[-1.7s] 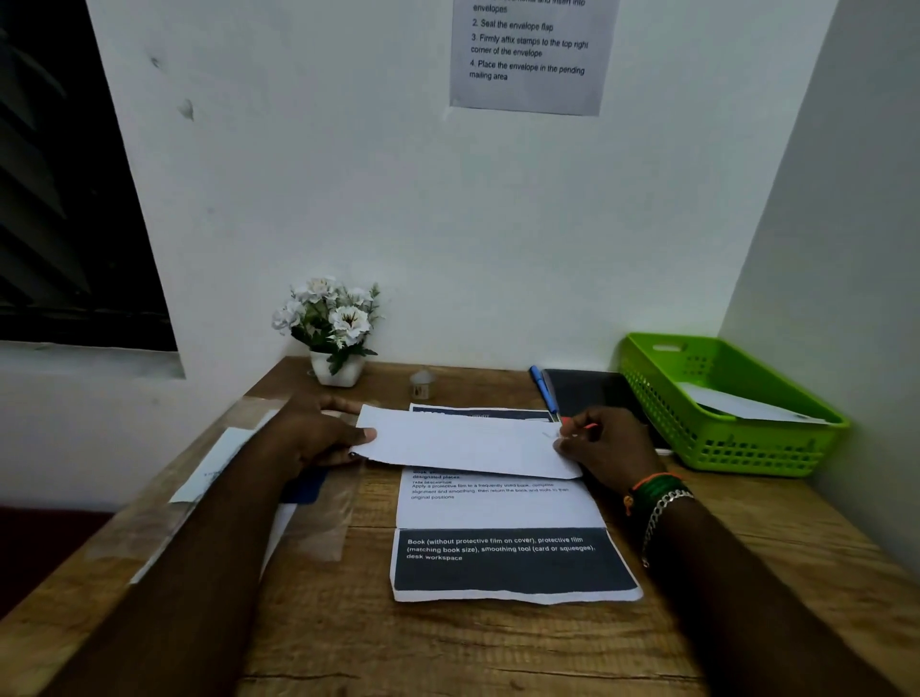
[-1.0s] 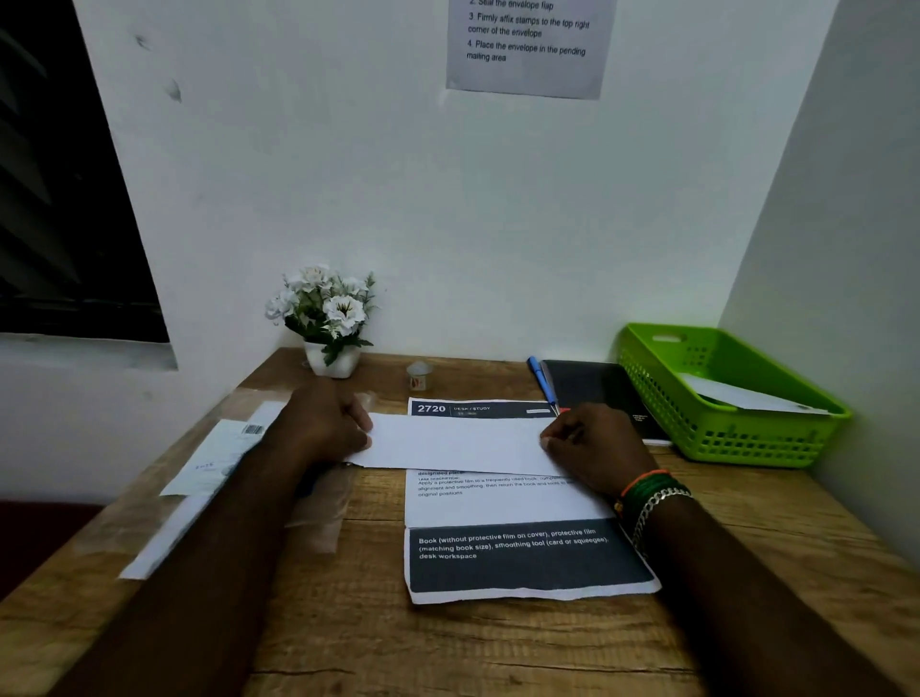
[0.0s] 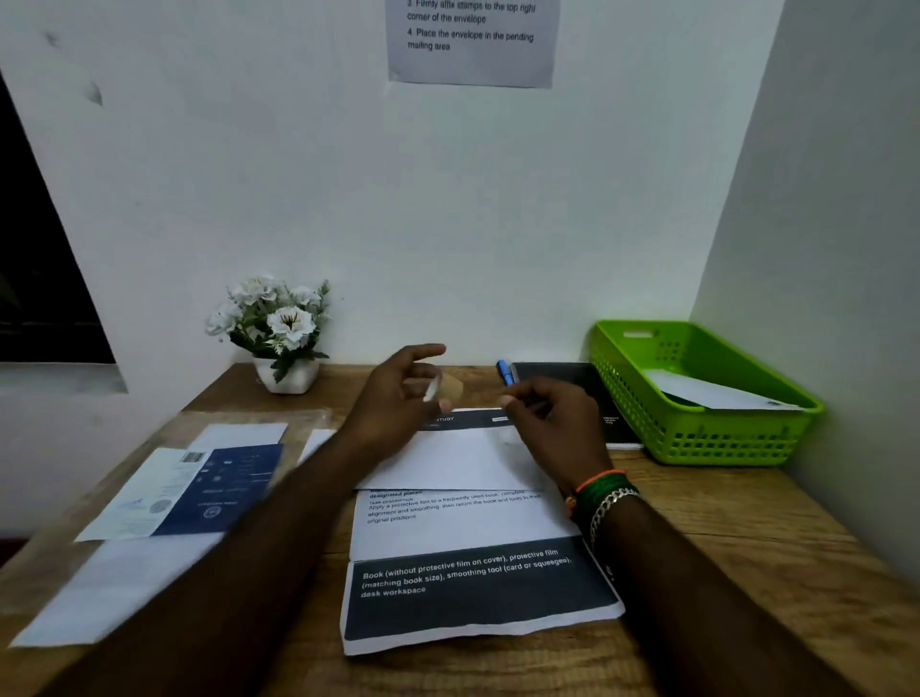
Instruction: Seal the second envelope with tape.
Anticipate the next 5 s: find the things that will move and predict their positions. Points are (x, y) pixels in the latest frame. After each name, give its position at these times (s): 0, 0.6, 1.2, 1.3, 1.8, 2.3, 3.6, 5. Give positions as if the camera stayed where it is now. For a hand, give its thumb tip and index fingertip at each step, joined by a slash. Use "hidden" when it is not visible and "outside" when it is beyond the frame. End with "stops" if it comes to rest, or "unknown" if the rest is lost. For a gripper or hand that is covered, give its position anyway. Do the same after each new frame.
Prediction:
small roll of tape: (444, 388) (472, 403) (469, 402) (469, 403) (463, 404) hidden (391, 387) (391, 387)
small green stamp: hidden (481, 395) (487, 397) (488, 397) (492, 399) (506, 388) (490, 407) (509, 445)
left hand: (443, 413)/(445, 359) (471, 431)/(464, 349) (489, 422)/(475, 361) (488, 421)/(474, 361) (474, 418)/(471, 363) (402, 382)/(405, 360) (482, 405)/(490, 396) (489, 456)/(484, 432)
right hand: (506, 401)/(504, 399) (474, 428)/(489, 383) (481, 411)/(490, 397) (487, 405)/(489, 397) (506, 395)/(504, 398) (518, 391)/(515, 393) (510, 396)/(506, 394) (521, 443)/(525, 454)

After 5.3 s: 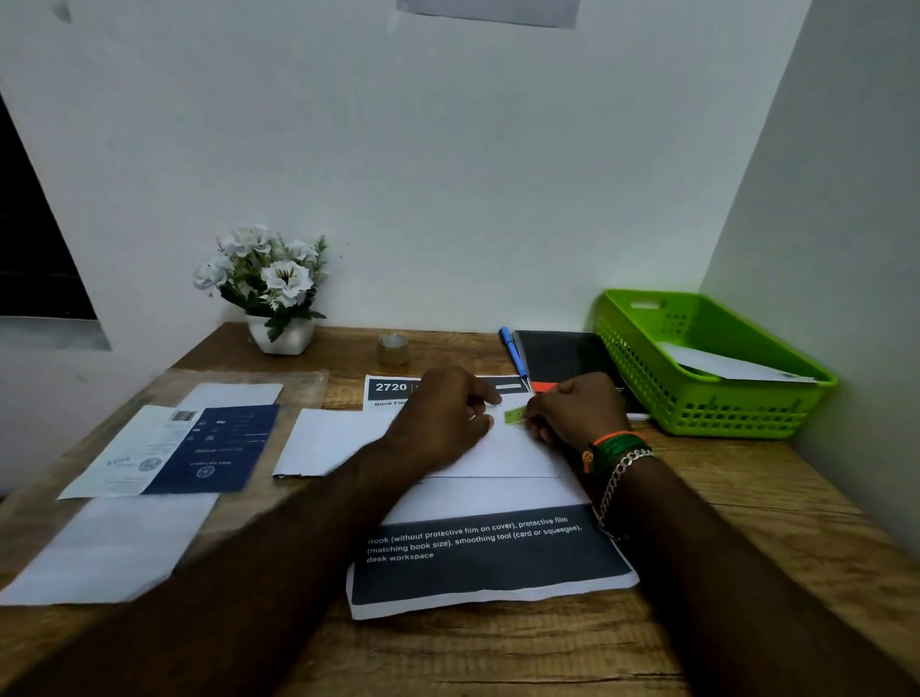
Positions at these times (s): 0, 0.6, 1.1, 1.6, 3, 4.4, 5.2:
white envelope: (374, 430) (374, 430) (374, 430) (374, 430) (374, 430) (452, 465) (424, 410)
small green stamp: (515, 415) (517, 418) (513, 420) (519, 420) (513, 418) (517, 420) (530, 363)
left hand: (486, 416)/(497, 401) (487, 411)/(512, 402) (490, 415)/(512, 407) (487, 415)/(506, 406) (492, 420)/(493, 395) (498, 448)/(476, 403) (421, 324)/(395, 325)
right hand: (528, 413)/(526, 420) (535, 415)/(534, 427) (520, 409)/(538, 424) (536, 405)/(558, 417) (524, 416)/(547, 424) (556, 396)/(551, 425) (539, 379)/(540, 386)

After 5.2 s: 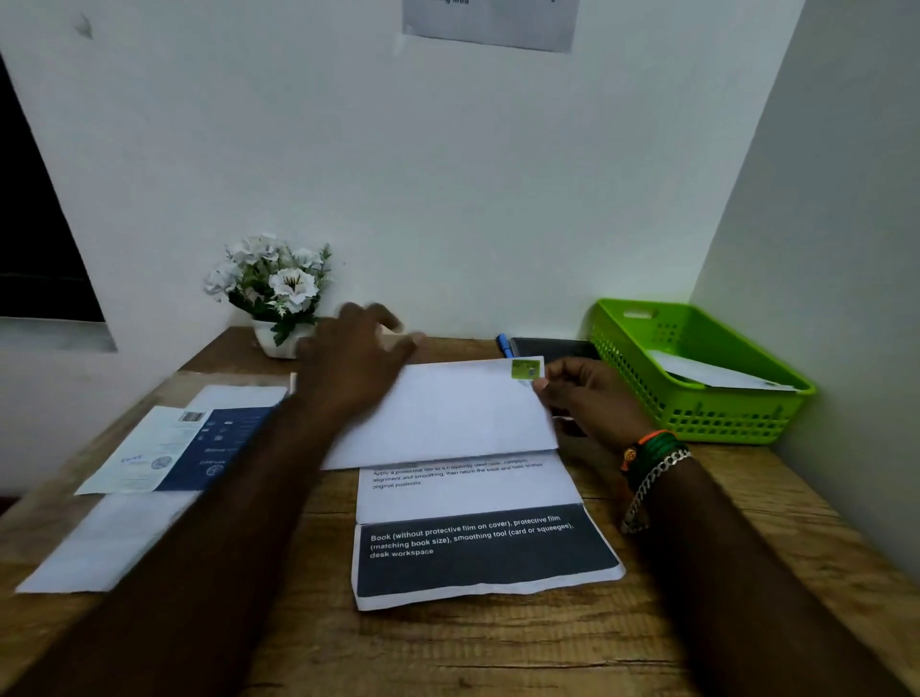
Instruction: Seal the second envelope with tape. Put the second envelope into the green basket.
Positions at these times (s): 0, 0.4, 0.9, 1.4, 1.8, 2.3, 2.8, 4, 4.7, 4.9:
white envelope: (424, 412) (443, 397) (695, 349) (750, 373) (746, 370) (722, 370) stops
small green stamp: (525, 369) (548, 351) (841, 364) (817, 384) (807, 384) (795, 383) (783, 382) stops
printed paper document: (469, 486) (469, 486) (469, 486) (469, 486) (469, 486) (469, 486) (485, 474) (439, 471) (453, 495) (454, 495)
left hand: (422, 331)/(397, 332) (336, 354)/(329, 351) (547, 306)/(539, 314) (706, 398)/(686, 375) (690, 404)/(677, 376) (701, 440)/(693, 376) (469, 400)/(449, 379) (414, 445)/(397, 347) (451, 432)/(443, 411) (421, 423)/(414, 420)
right hand: (533, 385)/(535, 391) (560, 368)/(559, 369) (849, 397)/(854, 396) (809, 386)/(817, 401) (844, 388)/(845, 405) (738, 407)/(737, 381) (607, 444)/(594, 439) (503, 414)/(492, 358) (461, 432)/(454, 420) (485, 426)/(475, 417)

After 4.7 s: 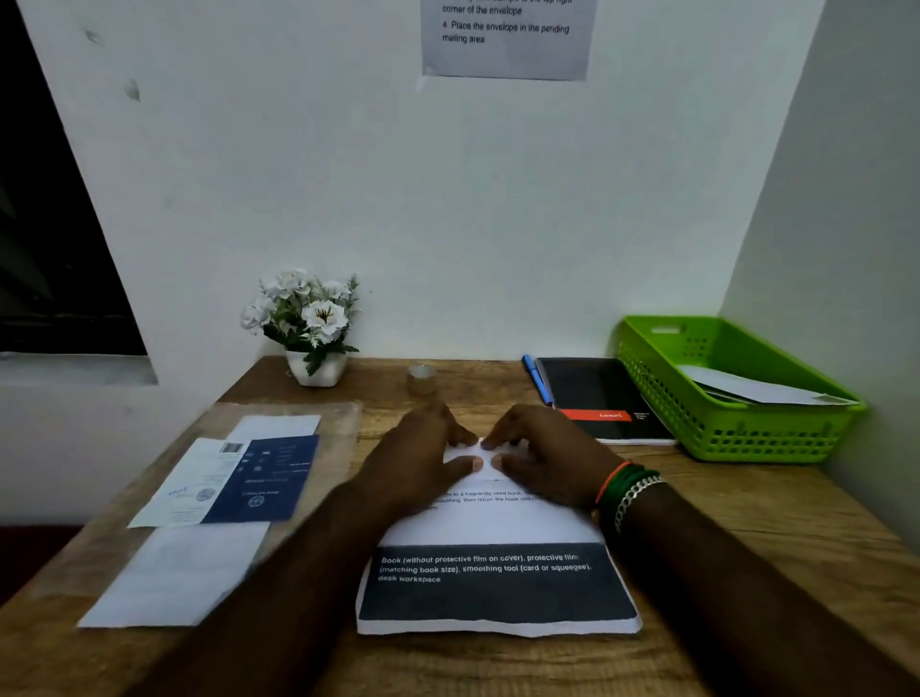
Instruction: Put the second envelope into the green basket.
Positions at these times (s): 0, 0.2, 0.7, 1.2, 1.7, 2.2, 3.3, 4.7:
printed paper document: (492, 525) (492, 523) (492, 525) (488, 522) (500, 507) (499, 494) (492, 492) (486, 488)
left hand: (483, 458)/(475, 435) (453, 449)/(446, 445) (492, 460)/(469, 440) (483, 459)/(462, 431) (433, 401)/(423, 410) (418, 406)/(420, 411) (452, 459)/(465, 450) (461, 445)/(421, 431)
right hand: (494, 456)/(486, 445) (518, 450)/(507, 441) (502, 460)/(503, 437) (504, 463)/(514, 438) (526, 412)/(533, 414) (542, 410)/(551, 409) (511, 469)/(504, 447) (543, 452)/(557, 447)

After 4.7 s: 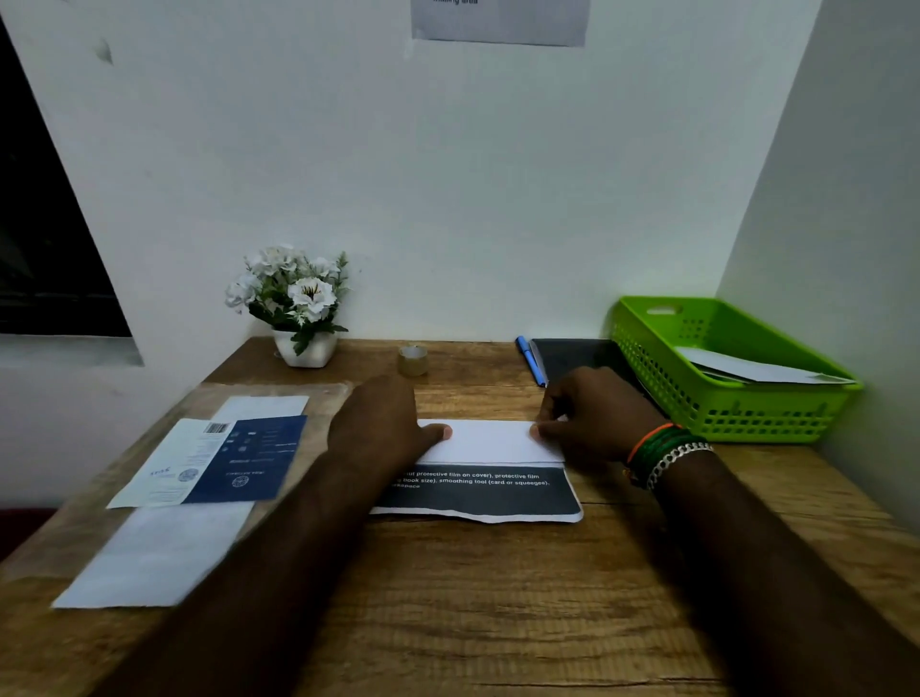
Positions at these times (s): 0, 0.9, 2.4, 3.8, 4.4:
printed paper document: (474, 467) (476, 458) (460, 428) (475, 430) (464, 432)
left hand: (451, 426)/(411, 411) (461, 432)/(450, 409) (405, 364)/(406, 371) (472, 435)/(461, 404) (444, 424)/(417, 411)
right hand: (534, 432)/(549, 427) (512, 410)/(520, 397) (547, 380)/(552, 374) (492, 442)/(490, 413) (500, 433)/(493, 408)

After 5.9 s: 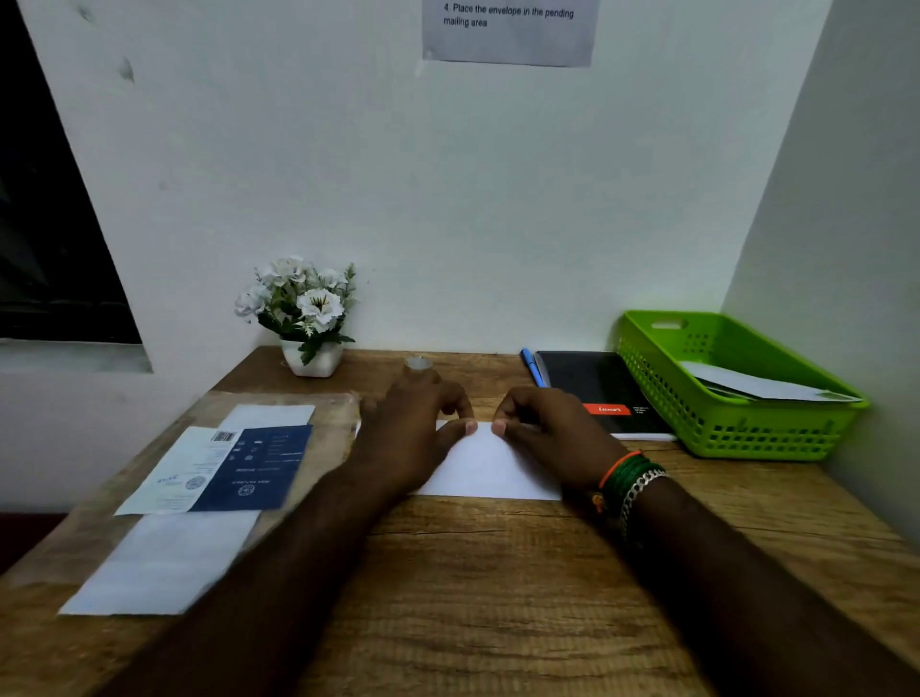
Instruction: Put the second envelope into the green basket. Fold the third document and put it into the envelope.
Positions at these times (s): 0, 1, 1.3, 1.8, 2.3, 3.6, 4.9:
printed paper document: (474, 460) (473, 442) (468, 463) (451, 483) (495, 507) stops
white envelope with yellow flap strip: (181, 536) (181, 536) (181, 536) (181, 536) (179, 542) (6, 476) (371, 425)
left hand: (475, 417)/(468, 418) (418, 402)/(415, 406) (408, 431)/(411, 429) (428, 466)/(425, 456) (93, 529)/(127, 526) (143, 624)/outside (446, 472)/(419, 360)
right hand: (498, 426)/(502, 432) (537, 410)/(547, 415) (550, 435)/(547, 431) (518, 457)/(517, 457) (245, 627)/(200, 587) (31, 432)/(64, 349) (482, 399)/(472, 409)

